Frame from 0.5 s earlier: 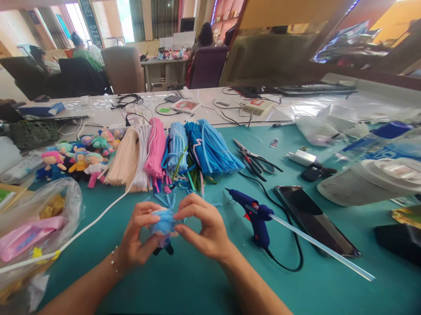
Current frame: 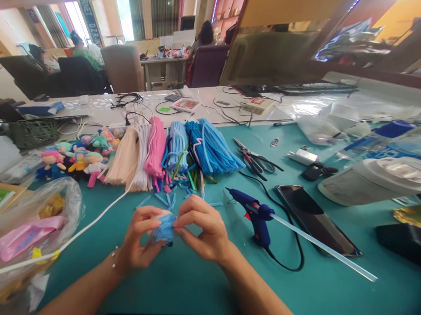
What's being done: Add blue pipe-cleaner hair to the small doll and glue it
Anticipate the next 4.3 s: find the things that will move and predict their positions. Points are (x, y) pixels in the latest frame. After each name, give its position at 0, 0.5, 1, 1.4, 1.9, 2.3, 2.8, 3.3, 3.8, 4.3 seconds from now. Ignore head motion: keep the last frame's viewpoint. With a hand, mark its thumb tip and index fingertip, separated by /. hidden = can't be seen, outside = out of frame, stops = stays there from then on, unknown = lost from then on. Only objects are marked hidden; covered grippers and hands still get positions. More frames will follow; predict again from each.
small doll with blue hair: (163, 229) (165, 233) (163, 234) (168, 239) (167, 281) (172, 280) (169, 251) (167, 240) (170, 238) (169, 241)
short light blue pipe-cleaner piece: (172, 222) (182, 222) (178, 227) (174, 227) (175, 251) (169, 254) (175, 237) (170, 233) (173, 228) (172, 234)
left hand: (161, 236)/(162, 225) (159, 239)/(158, 229) (160, 241)/(156, 225) (165, 249)/(162, 225) (163, 291)/(179, 251) (170, 287)/(180, 254) (171, 258)/(172, 236) (171, 249)/(171, 232) (170, 246)/(169, 235) (169, 247)/(172, 233)
right hand: (175, 223)/(174, 229) (188, 219)/(188, 228) (183, 224)/(183, 233) (181, 220)/(177, 226) (177, 241)/(173, 247) (170, 248)/(168, 250) (176, 236)/(177, 238) (174, 231)/(178, 232) (174, 224)/(180, 226) (175, 229)/(178, 230)

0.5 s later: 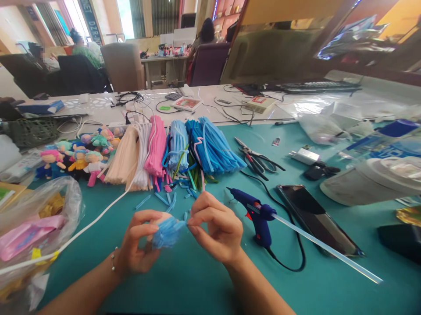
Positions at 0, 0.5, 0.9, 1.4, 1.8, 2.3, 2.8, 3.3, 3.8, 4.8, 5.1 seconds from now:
small doll with blue hair: (165, 233) (164, 234) (168, 240) (167, 281) (172, 280) (170, 251) (167, 240) (171, 238) (170, 241) (173, 245) (173, 246)
short light blue pipe-cleaner piece: (182, 222) (179, 227) (174, 227) (176, 252) (170, 255) (176, 237) (171, 233) (174, 228) (173, 234) (175, 236) (175, 237)
left hand: (159, 239)/(158, 229) (160, 241)/(156, 225) (165, 249)/(162, 225) (164, 291)/(179, 251) (171, 287)/(181, 254) (172, 258)/(172, 236) (171, 249)/(172, 231) (170, 246)/(170, 235) (169, 247)/(173, 233) (167, 250)/(172, 237) (168, 251)/(174, 240)
right hand: (189, 219)/(189, 228) (184, 224)/(183, 233) (181, 220)/(177, 226) (177, 241)/(174, 247) (171, 249)/(169, 250) (177, 236)/(178, 238) (175, 231)/(179, 232) (175, 223)/(180, 226) (176, 229)/(179, 230) (180, 234)/(182, 235) (181, 236)/(182, 236)

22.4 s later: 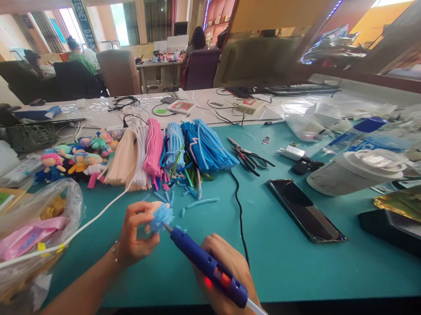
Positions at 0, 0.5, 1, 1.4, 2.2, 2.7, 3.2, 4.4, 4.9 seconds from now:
small doll with blue hair: (160, 218) (158, 214) (150, 205) (151, 206) (157, 209) (161, 214) (162, 216) stops
dark blue hot glue gun: (209, 267) (252, 220) (248, 203) stops
short light blue pipe-cleaner piece: (182, 229) (182, 229) (182, 229) (182, 229) (178, 187) (182, 200) (173, 207) (169, 212) (169, 213)
left hand: (153, 224)/(152, 218) (153, 216)/(146, 205) (142, 197)/(138, 192) (147, 201)/(139, 192) (156, 214)/(150, 200) (157, 222)/(153, 208) (160, 224)/(156, 211) (160, 226)/(159, 216) (159, 228)/(162, 221)
right hand: (197, 257)/(205, 272) (234, 218)/(225, 219) (235, 207)/(242, 212) (234, 242)/(232, 249) (178, 192)/(177, 194) (183, 198)/(176, 198) (182, 207)/(174, 212) (179, 213)/(170, 218) (179, 213)/(169, 219)

